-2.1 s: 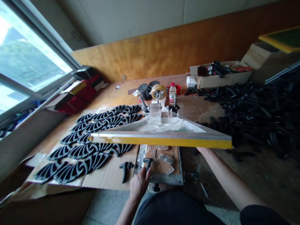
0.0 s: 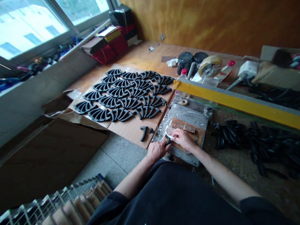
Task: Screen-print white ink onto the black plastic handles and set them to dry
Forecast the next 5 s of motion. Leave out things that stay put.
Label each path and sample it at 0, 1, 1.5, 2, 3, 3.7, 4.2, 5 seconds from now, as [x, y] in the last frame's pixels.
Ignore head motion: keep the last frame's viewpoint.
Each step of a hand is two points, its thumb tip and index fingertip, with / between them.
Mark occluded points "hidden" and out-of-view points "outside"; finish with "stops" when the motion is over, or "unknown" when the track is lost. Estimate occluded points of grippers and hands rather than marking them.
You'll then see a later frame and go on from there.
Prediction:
aluminium screen-printing frame with yellow edge: [232, 102] [232, 102] [232, 102] [232, 102] [212, 106] [237, 108] [207, 135] [192, 137]
small ink-covered squeegee: [210, 83] [210, 83] [210, 83] [210, 83] [210, 83] [210, 83] [210, 83] [195, 123]
white wiping cloth: [169, 133] [168, 128] [180, 123] [225, 105] hidden hidden hidden hidden
black plastic handle: [167, 141] [170, 141] [168, 140] hidden hidden [182, 131] hidden hidden
left hand: [170, 146]/[164, 144] [170, 146]/[165, 145] [169, 146]/[164, 146] [163, 145]/[161, 148] [222, 154]/[219, 145] [172, 112]/[172, 110] [169, 115]/[175, 120] [168, 133]/[168, 126]
right hand: [171, 138]/[171, 139] [170, 134]/[171, 135] [178, 126]/[179, 127] [226, 109]/[227, 105] [250, 132]/[254, 130] [178, 134]/[181, 129] [225, 131]/[223, 130] [195, 125]/[194, 124]

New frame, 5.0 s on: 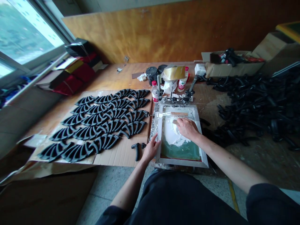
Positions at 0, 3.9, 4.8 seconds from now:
aluminium screen-printing frame with yellow edge: [180, 136] [181, 136] [209, 100]
small ink-covered squeegee: [177, 123] [179, 141] hidden
left hand: [159, 141]/[157, 134] [160, 141]/[157, 134] [149, 104]/[159, 103]
right hand: [179, 125]/[178, 124] [181, 138]/[178, 141] [188, 124]/[190, 125]

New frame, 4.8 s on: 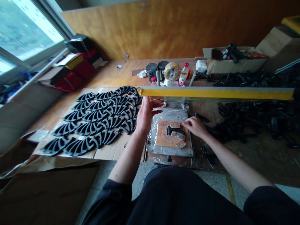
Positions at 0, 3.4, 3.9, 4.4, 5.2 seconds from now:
aluminium screen-printing frame with yellow edge: [206, 94] [195, 101] [195, 101] [193, 103] [186, 128]
black plastic handle: [175, 131] [163, 143] [162, 144] hidden hidden
left hand: [147, 98]/[157, 98] [165, 148]/[161, 149] [164, 147]/[161, 150] [200, 137]/[197, 129] [151, 122]/[157, 123]

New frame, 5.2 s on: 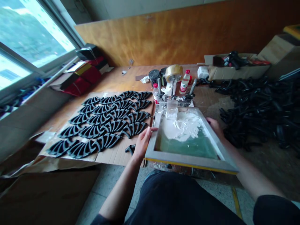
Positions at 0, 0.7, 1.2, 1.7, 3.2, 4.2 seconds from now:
aluminium screen-printing frame with yellow edge: [185, 136] [179, 138] [180, 138] [211, 102] [205, 101] [183, 138]
small ink-covered squeegee: [172, 110] [174, 144] [172, 126] hidden hidden [173, 114]
black plastic handle: hidden hidden hidden [175, 136] [128, 151] [124, 151]
left hand: [151, 128]/[157, 129] [159, 140]/[157, 135] [158, 140]/[157, 135] [145, 107]/[155, 106] [127, 148]/[125, 155] [153, 132]/[157, 132]
right hand: [201, 117]/[197, 115] [180, 141]/[177, 144] [174, 131]/[170, 126] [186, 127]/[189, 128] [236, 135]/[230, 132] unknown

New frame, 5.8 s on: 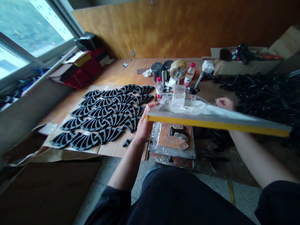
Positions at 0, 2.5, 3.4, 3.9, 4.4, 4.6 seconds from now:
aluminium screen-printing frame with yellow edge: [202, 115] hidden [184, 134] [216, 98] [183, 96] [183, 96]
small ink-covered squeegee: [179, 97] [176, 119] [175, 111] hidden hidden hidden
black plastic handle: hidden hidden hidden [177, 131] [155, 140] [144, 148]

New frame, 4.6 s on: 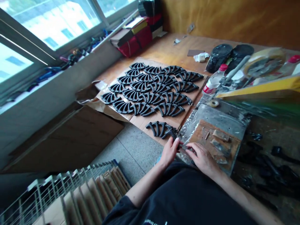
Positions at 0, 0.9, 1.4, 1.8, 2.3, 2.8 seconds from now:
black plastic handle: [175, 138] [155, 126] [159, 126] [161, 125] [159, 125] [147, 123]
left hand: [178, 138]/[180, 142] [158, 127]/[160, 129] [162, 130]/[162, 130] [164, 129]/[164, 130] [161, 128]/[161, 133] [150, 123]/[149, 130]
right hand: [187, 150]/[185, 148] [162, 140]/[162, 136] [167, 142]/[166, 143] [165, 142]/[164, 142] [164, 142]/[163, 141] [159, 136]/[162, 133]

